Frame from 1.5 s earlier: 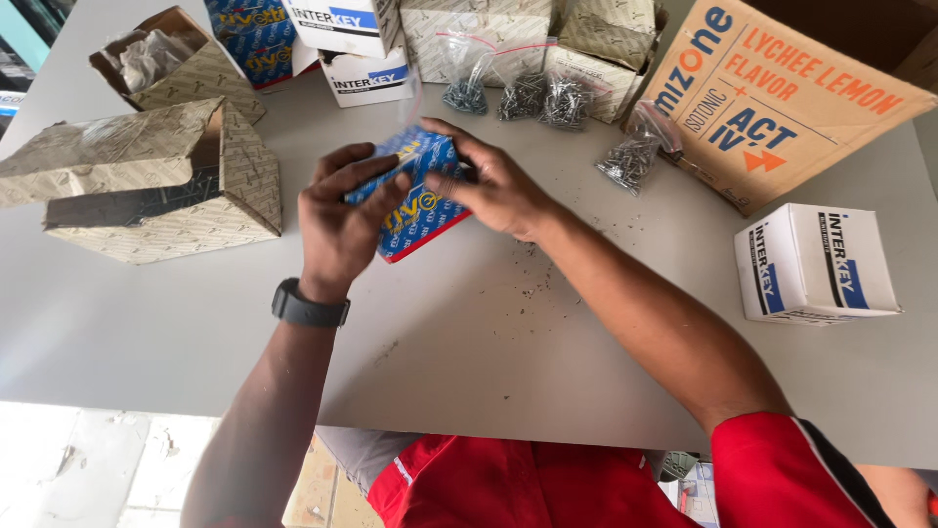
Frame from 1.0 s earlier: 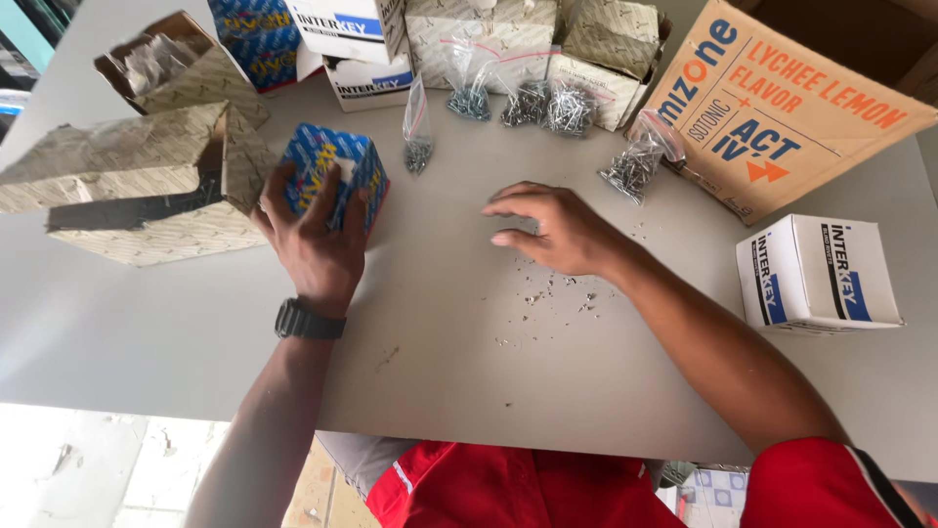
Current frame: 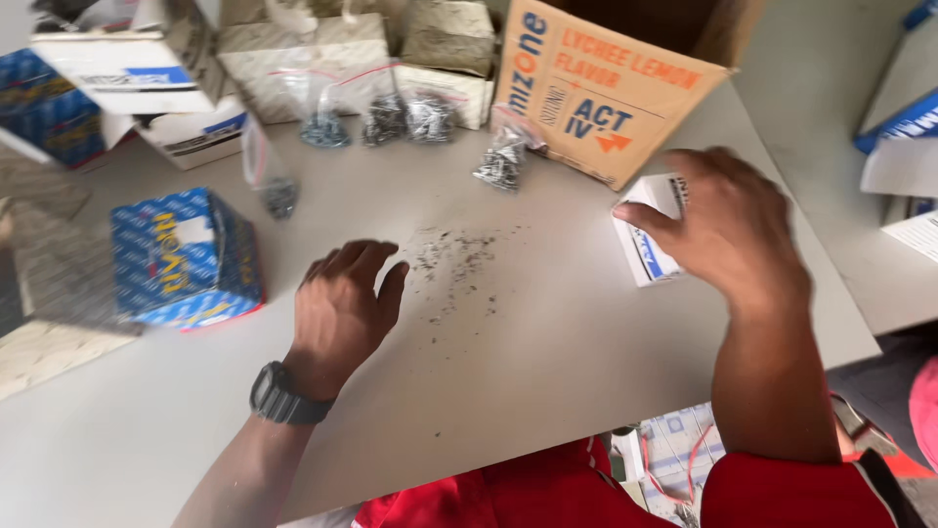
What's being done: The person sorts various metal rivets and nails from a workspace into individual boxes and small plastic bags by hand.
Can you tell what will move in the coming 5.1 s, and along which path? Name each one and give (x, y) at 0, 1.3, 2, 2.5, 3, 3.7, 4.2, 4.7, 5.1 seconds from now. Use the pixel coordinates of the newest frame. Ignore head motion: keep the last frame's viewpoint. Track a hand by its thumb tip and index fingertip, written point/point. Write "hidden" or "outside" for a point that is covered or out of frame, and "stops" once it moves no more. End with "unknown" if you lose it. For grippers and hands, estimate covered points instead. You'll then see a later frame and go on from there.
closed white Interkey box: (657, 229) (522, 283) (520, 287) hidden hidden (632, 228) stops
large beige lidded box of nails: (51, 293) (51, 293) (51, 293) (51, 293) outside (153, 498) (335, 354) (318, 363) (309, 349)
left hand: (401, 268)/(394, 253) (483, 327)/(464, 247) (473, 331)/(462, 260) (163, 344)/(120, 322) (47, 342)/outside (325, 491)/(328, 512) (273, 432)/(277, 419) (97, 170)/(110, 178) (105, 190)/(115, 201)
right hand: (613, 223)/(667, 185) (558, 304)/(512, 243) (564, 320)/(520, 240) unknown

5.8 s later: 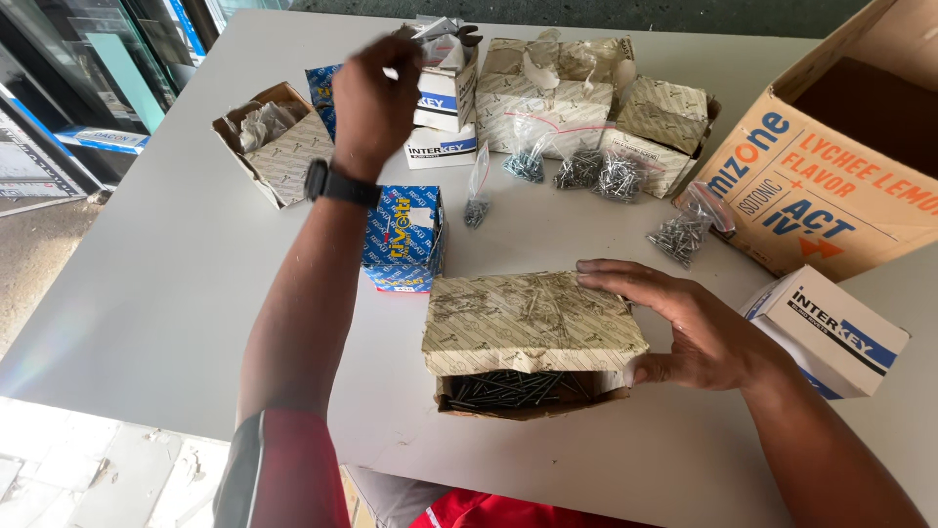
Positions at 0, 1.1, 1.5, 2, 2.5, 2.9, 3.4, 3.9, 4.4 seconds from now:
blue Rivetti rivet box: (405, 238) (405, 238) (402, 230) (392, 258) (355, 279) (507, 331) (501, 328) (475, 317) (517, 365)
closed white Interkey box: (824, 333) (824, 333) (824, 333) (824, 333) (824, 333) (824, 333) (824, 333) (824, 333) (799, 331)
large beige lidded box of nails: (531, 345) (532, 338) (525, 334) (527, 343) (517, 342) (576, 370) (556, 366) (538, 361) (538, 355)
right hand: (630, 379)/(585, 279) (650, 266)/(621, 265) (577, 234)/(602, 181) (568, 282)/(563, 281) (555, 266)/(544, 259) (571, 273)/(556, 275) (568, 282)/(568, 285) (567, 293)/(577, 304) (775, 382)/(807, 274)

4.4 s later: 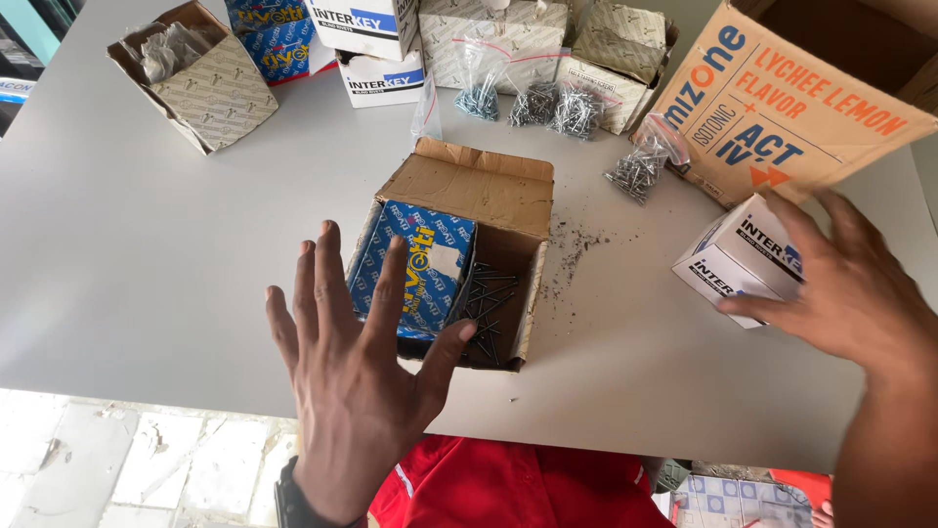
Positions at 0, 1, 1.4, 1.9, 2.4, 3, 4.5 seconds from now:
closed white Interkey box: (744, 258) (431, 237) (416, 243) (170, 222) stops
large beige lidded box of nails: (469, 279) (469, 279) (469, 279) (469, 279) (469, 279) (479, 282) (266, 226)
zip bag of large silver screws: (642, 166) hidden hidden (638, 169) (612, 150) hidden (714, 97)
left hand: (471, 324)/(399, 239) (460, 321)/(294, 238) (478, 330)/(341, 266) (346, 373)/(239, 323) (246, 248)/(277, 224) (387, 377)/(330, 285) (544, 334)/(537, 294)
right hand: (720, 309)/(754, 202) (490, 275)/(398, 178) (565, 182)/(545, 149) (653, 162)/(684, 147) (631, 142)/(646, 131) (603, 244)/(590, 240) (754, 45)/(735, 41)

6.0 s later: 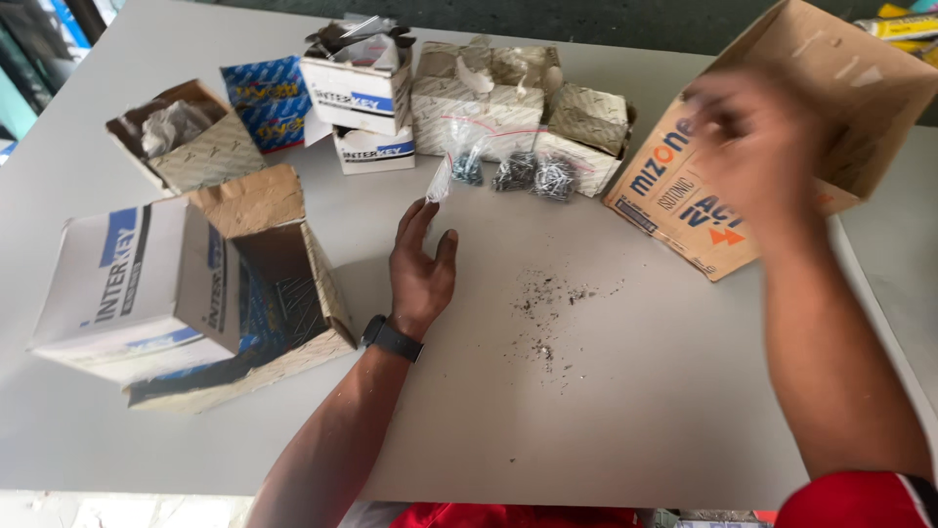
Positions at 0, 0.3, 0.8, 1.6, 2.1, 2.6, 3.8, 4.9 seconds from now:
zip bag with a few blue screws: (438, 183) (528, 274) (784, 53) hidden hidden hidden hidden hidden
fuller zip bag of blue screws: (467, 158) (467, 158) (467, 158) (467, 158) (464, 155) (658, 93) hidden hidden
zip bag of small silver screws: (555, 176) (555, 176) (555, 176) (555, 176) (555, 176) (555, 176) (558, 176) (789, 102)
left hand: (447, 233)/(434, 205) (493, 280)/(494, 271) (493, 280)/(493, 274) (497, 273)/(498, 276) (489, 258)/(495, 269) (484, 269)/(489, 278) (493, 267)/(497, 277) (493, 271)/(496, 281)
right hand: (691, 104)/(694, 88) (519, 262)/(511, 226) (799, 1)/(809, 9) (761, 85)/(748, 79) (474, 140)/(484, 121) (686, 43)/(691, 47) (584, 185)/(591, 166) (818, 86)/(823, 83)

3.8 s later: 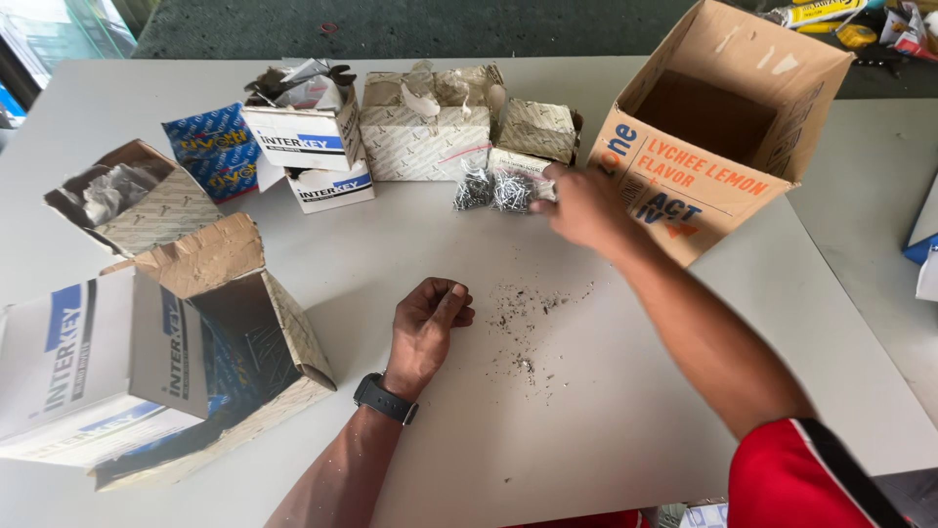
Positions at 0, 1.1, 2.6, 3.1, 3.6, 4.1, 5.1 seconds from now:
zip bag of dark screws: (472, 186) (472, 186) (491, 158) (765, 83) hidden hidden hidden
zip bag of small silver screws: (514, 189) (714, 98) hidden hidden hidden hidden hidden
small beige lidded box: (535, 142) (535, 142) (535, 142) (535, 142) (535, 142) (528, 144) (520, 248)
left hand: (460, 287)/(466, 295) (461, 291)/(466, 299) (465, 287)/(471, 295) (464, 292)/(468, 300) (465, 290)/(470, 298) (462, 285)/(467, 294) (437, 276)/(427, 264)
right hand: (539, 195)/(544, 176) (735, 81)/(740, 78) (509, 133)/(500, 122) (823, 21)/(806, 11) (676, 141)/(674, 132) (534, 163)/(532, 159) (545, 291)/(534, 283)

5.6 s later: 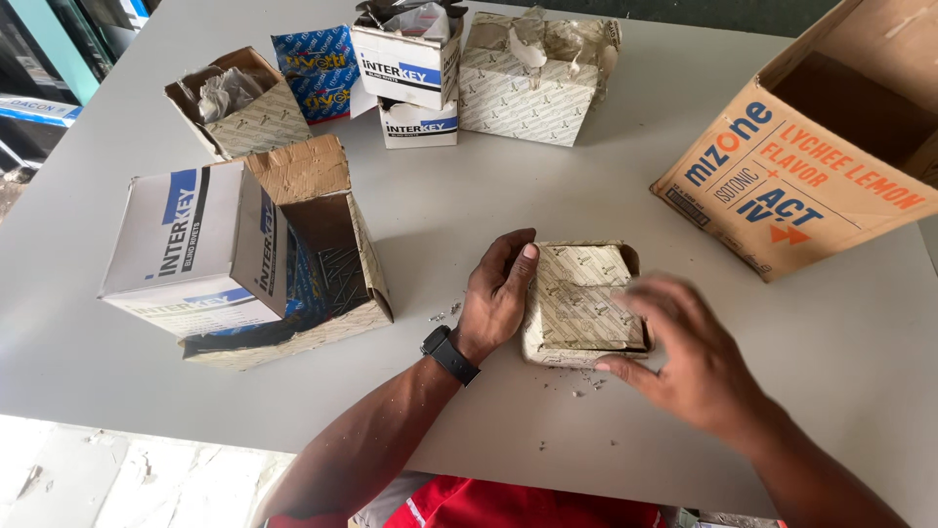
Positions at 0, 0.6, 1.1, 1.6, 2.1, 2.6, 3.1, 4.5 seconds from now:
closed white Interkey box: (198, 246) (198, 246) (198, 246) (198, 246) (198, 246) (198, 246) (198, 246) (577, 186)
large beige lidded box of nails: (308, 264) (308, 264) (308, 264) (308, 264) (308, 264) (305, 275) (325, 287) (325, 287)
small beige lidded box: (583, 302) (585, 280) (566, 224) (566, 224) (566, 224) (566, 224) (566, 224) (567, 262)
left hand: (531, 248)/(533, 233) (547, 228)/(553, 220) (543, 347)/(527, 298) (432, 416)/(434, 357) (142, 413)/(164, 379) (118, 297)/(203, 250) (93, 322)/(146, 246) (526, 208)/(497, 158)
right hand: (603, 367)/(619, 299) (601, 348)/(617, 218) (618, 392)/(631, 298) (522, 429)/(509, 392) (498, 319)/(490, 256) (347, 249)/(369, 209) (355, 310)/(379, 207) (622, 233)/(626, 174)

